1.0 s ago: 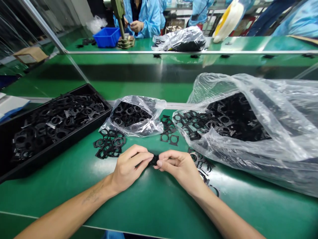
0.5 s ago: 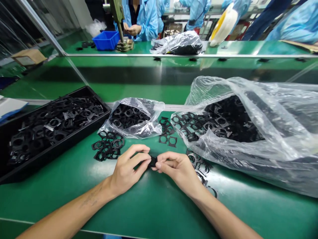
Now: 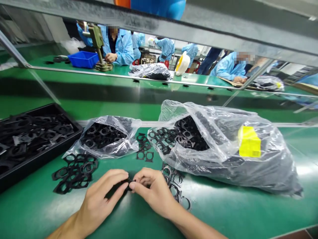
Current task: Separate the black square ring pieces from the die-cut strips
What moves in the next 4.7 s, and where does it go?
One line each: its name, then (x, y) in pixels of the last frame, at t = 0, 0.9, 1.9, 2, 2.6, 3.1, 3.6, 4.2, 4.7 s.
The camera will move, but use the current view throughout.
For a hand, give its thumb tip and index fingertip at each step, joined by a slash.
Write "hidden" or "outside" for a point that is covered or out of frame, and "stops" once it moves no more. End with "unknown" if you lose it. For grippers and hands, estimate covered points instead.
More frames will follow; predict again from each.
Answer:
black plastic square ring piece: (130, 185) (129, 182) (129, 178) stops
left hand: (123, 182)/(127, 180) (123, 181)/(126, 180) (120, 178)/(127, 175) (120, 175)/(127, 173) (118, 175)/(122, 178) (122, 174)/(121, 175) (125, 173)/(122, 176) (123, 174)/(124, 181) (124, 175)/(123, 181)
right hand: (126, 185)/(132, 186) (128, 180)/(136, 188) (135, 176)/(132, 175) (134, 178)/(129, 174) (134, 173)/(129, 174) (131, 174)/(131, 176) (127, 175)/(129, 178) (127, 173)/(130, 188) (127, 172)/(133, 181)

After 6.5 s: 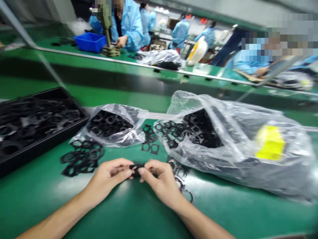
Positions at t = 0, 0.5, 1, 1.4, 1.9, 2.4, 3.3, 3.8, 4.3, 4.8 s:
black plastic square ring piece: (136, 171) (136, 172) (136, 172) (135, 173) (136, 171) (134, 169) (132, 164) (132, 163) (134, 166) (134, 168)
left hand: (133, 169)/(134, 167) (133, 170)/(132, 170) (131, 169)/(129, 169) (134, 171)/(132, 172) (134, 170)/(132, 171) (134, 166)/(131, 167) (131, 163)/(132, 155) (132, 162)/(130, 161) (134, 166)/(132, 168) (135, 169)/(131, 175)
right hand: (138, 167)/(142, 178) (137, 173)/(139, 173) (139, 173)/(136, 173) (138, 174)/(134, 174) (136, 171)/(137, 173) (133, 166)/(137, 168) (132, 169)/(135, 166) (134, 169)/(133, 166) (136, 166)/(133, 170) (134, 167)/(136, 171)

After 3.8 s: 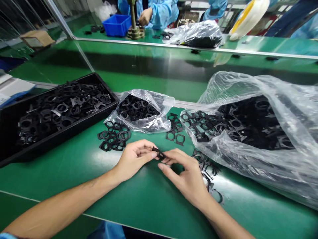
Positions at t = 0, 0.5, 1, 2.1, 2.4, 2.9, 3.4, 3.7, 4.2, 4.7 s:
black plastic square ring piece: (158, 154) (161, 157) (162, 159) (160, 161) (160, 162) (161, 162) (164, 158) (164, 164) (163, 161) (162, 159)
left hand: (159, 152)/(156, 151) (161, 157)/(158, 158) (162, 160)/(157, 165) (161, 163)/(157, 162) (158, 164)/(158, 162) (162, 166)/(158, 164) (162, 158)/(160, 156) (161, 158)/(160, 162) (160, 159)/(161, 157) (158, 156)/(160, 157)
right hand: (161, 160)/(160, 157) (164, 157)/(160, 161) (163, 158)/(164, 163) (162, 158)/(165, 166) (162, 160)/(164, 170) (160, 158)/(163, 169) (164, 156)/(163, 164) (167, 164)/(165, 161) (162, 163)/(164, 162) (162, 160)/(162, 161)

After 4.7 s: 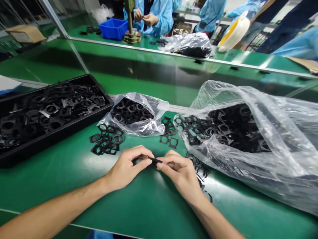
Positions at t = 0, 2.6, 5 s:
left hand: (152, 159)/(153, 160) (28, 76)/(35, 71) unknown
right hand: (156, 163)/(155, 164) (178, 148)/(174, 143) unknown

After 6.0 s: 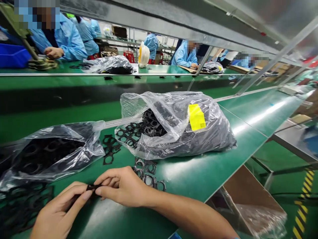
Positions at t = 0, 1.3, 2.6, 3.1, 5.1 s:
black plastic square ring piece: (92, 189) (95, 190) (90, 181) (89, 183) (84, 194)
left hand: (92, 192)/(89, 194) (88, 189)/(86, 198) (74, 182)/(77, 181) (73, 182)/(78, 181) unknown
right hand: (90, 197)/(92, 190) (85, 186)/(93, 193) (80, 190)/(94, 185) (86, 190)/(92, 188) (85, 198)/(87, 196)

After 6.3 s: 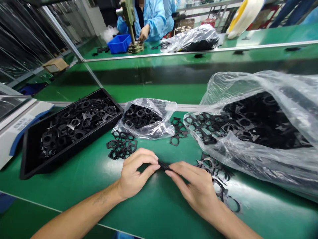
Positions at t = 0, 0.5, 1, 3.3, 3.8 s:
black plastic square ring piece: (164, 165) (164, 166) (165, 165) (169, 175) (173, 177)
right hand: (169, 171)/(166, 172) (169, 171)/(165, 173) (170, 168)/(167, 170) (170, 175)/(169, 172) (172, 180)/(176, 179)

